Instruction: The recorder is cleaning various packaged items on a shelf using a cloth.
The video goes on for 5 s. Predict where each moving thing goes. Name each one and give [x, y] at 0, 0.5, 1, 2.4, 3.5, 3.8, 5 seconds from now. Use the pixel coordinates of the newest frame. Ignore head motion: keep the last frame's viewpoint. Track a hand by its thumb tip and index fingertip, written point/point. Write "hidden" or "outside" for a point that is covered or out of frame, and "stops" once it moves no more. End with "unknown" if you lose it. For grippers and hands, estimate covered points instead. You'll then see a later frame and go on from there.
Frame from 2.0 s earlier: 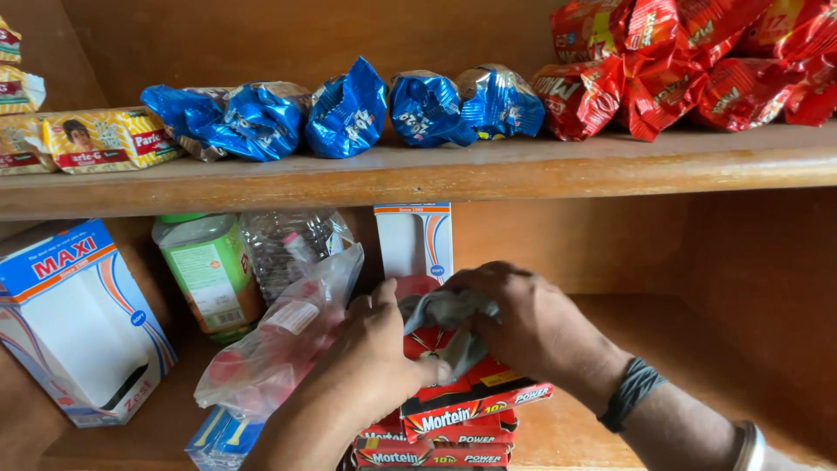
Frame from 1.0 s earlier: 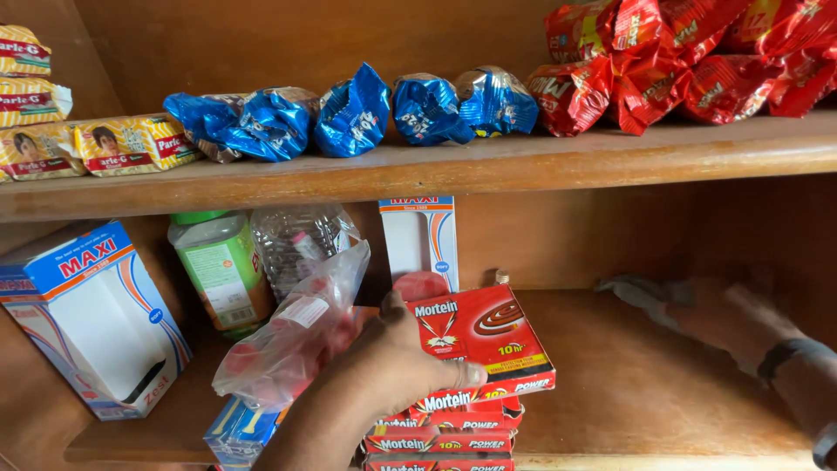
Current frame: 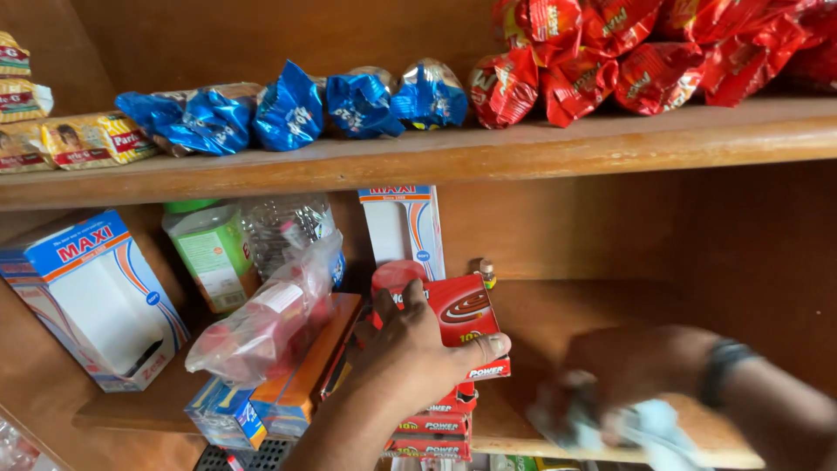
grey-blue cloth: [628, 425] [687, 425] [570, 388] [568, 381] [605, 401] [576, 361] [447, 316]
red Mortein box: [451, 327] [431, 328] [435, 329] [617, 318] [666, 303] [644, 294] [644, 294]
red Mortein box: [445, 400] [445, 400] [445, 400] [445, 400] [445, 400] [445, 400] [424, 348]
left hand: [505, 354]/[403, 281] [506, 360]/[377, 295] [462, 373]/[354, 295] [569, 299]/[556, 304] [668, 334]/[622, 304] [548, 305]/[494, 285] [337, 315]/[347, 319]
right hand: [596, 423]/[557, 403] [649, 400]/[642, 395] [538, 372]/[522, 342] [603, 406]/[554, 360] [603, 431]/[586, 362] [592, 365]/[576, 328] [446, 286]/[433, 282]

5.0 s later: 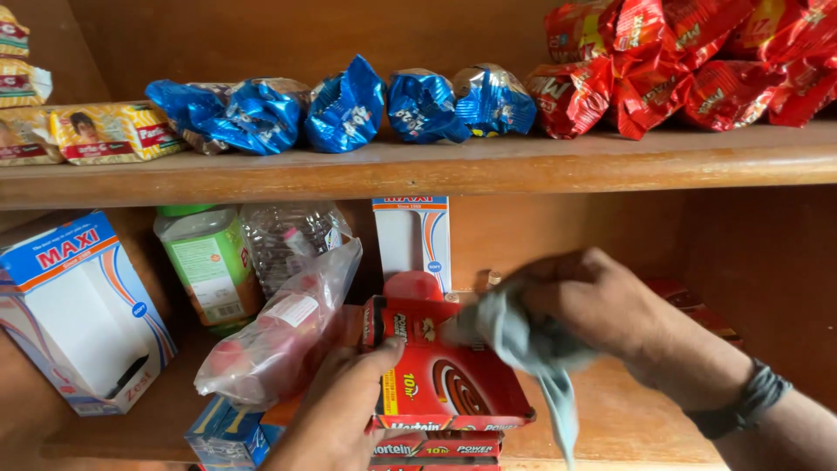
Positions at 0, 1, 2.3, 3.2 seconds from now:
grey-blue cloth: [523, 340] [475, 373] [518, 283] [468, 286]
red Mortein box: [447, 366] [424, 348] [456, 330] [450, 346]
left hand: [395, 338]/[397, 341] [336, 295]/[386, 312] [383, 306]/[409, 313] [384, 299]/[399, 302]
right hand: [524, 308]/[502, 303] [477, 360]/[437, 340] [527, 257]/[514, 244] [478, 309]/[469, 261]

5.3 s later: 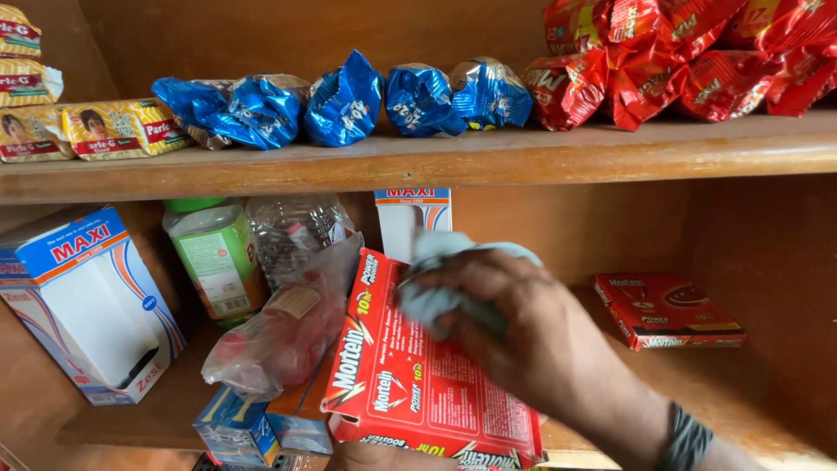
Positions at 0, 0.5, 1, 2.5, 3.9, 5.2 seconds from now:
grey-blue cloth: [451, 281] [432, 272] [442, 380] [522, 266] [435, 378] [534, 266]
red Mortein box: hidden hidden [388, 333] [464, 336] [433, 349] [455, 323]
right hand: [444, 325]/[422, 287] [437, 302]/[413, 261] [471, 430]/[450, 409] [514, 265]/[498, 230] [472, 427]/[403, 396] [537, 261]/[526, 236]

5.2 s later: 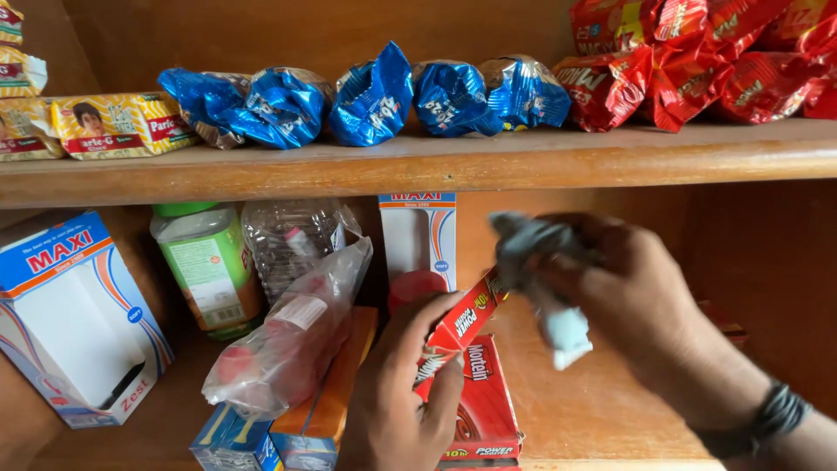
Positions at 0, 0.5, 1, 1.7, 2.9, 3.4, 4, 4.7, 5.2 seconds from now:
grey-blue cloth: [539, 268] [524, 264] [529, 271] [554, 296] [492, 377] [492, 381] [451, 337] [501, 307] [441, 287]
red Mortein box: [464, 324] [465, 329] [422, 327] [455, 346] [457, 325] [437, 328] [438, 351] [468, 342] [482, 354]
left hand: [453, 356]/[450, 296] [455, 362]/[448, 305] [418, 332]/[415, 309] [382, 339]/[388, 337] [450, 335]/[459, 333] [424, 320]/[447, 336] [395, 303]/[453, 321] [429, 319]/[442, 333] [438, 300]/[445, 285]
right hand: [543, 263]/[530, 240] [526, 286]/[526, 242] [534, 280]/[530, 242] [554, 298]/[551, 260] [501, 453]/[484, 382] [484, 437]/[470, 372] [442, 359]/[428, 333] [500, 317]/[491, 287] [452, 313]/[436, 272]

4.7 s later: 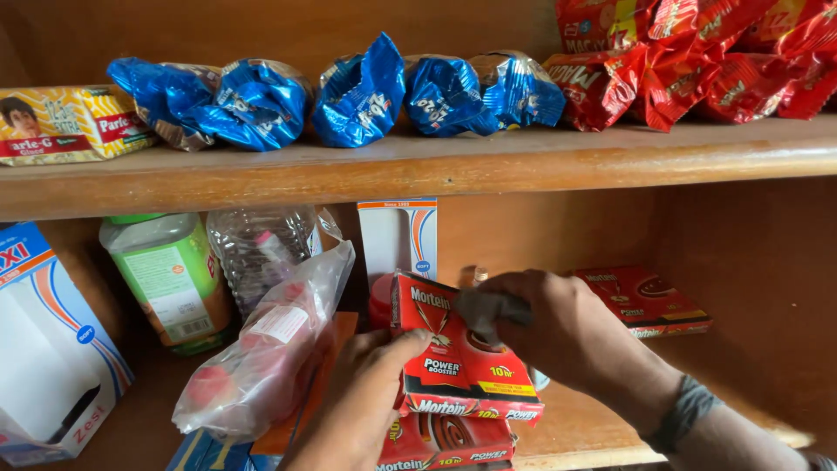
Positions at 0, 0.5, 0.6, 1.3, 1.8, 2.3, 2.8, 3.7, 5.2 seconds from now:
grey-blue cloth: [494, 311] [436, 297] [436, 279] [507, 278] [554, 259] [450, 349] [442, 344] [566, 304] [458, 353]
red Mortein box: [460, 351] [478, 364] [488, 363] [478, 332] [458, 326] [441, 381] [449, 388] [479, 324] [389, 319]
left hand: [419, 329]/[431, 341] [432, 310]/[433, 290] [480, 351]/[454, 295] [422, 306]/[435, 302] [390, 305]/[409, 307] [372, 316]/[377, 323] [380, 312]/[395, 336] [500, 277]/[392, 260] [362, 239]/[439, 251]
right hand: [495, 323]/[482, 291] [449, 324]/[429, 281] [458, 304]/[417, 269] [514, 292]/[494, 269] [567, 236]/[551, 232] [452, 409]/[415, 354] [446, 382]/[416, 332] [557, 274]/[502, 270] [471, 393]/[437, 338]

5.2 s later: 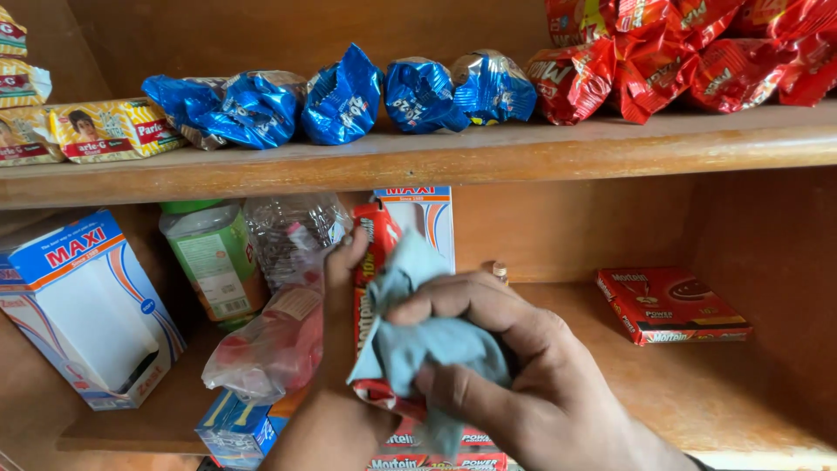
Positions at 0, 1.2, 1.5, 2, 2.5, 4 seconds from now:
grey-blue cloth: [425, 340] [397, 321] [493, 351] [530, 305] [564, 373] [492, 285]
red Mortein box: [374, 307] [423, 359] [433, 369] [457, 367] [434, 355] [440, 344]
right hand: [433, 378]/[407, 326] [410, 373]/[383, 317] [488, 354]/[477, 328] [517, 292]/[502, 275] [544, 334]/[513, 318] [485, 324]/[467, 282]

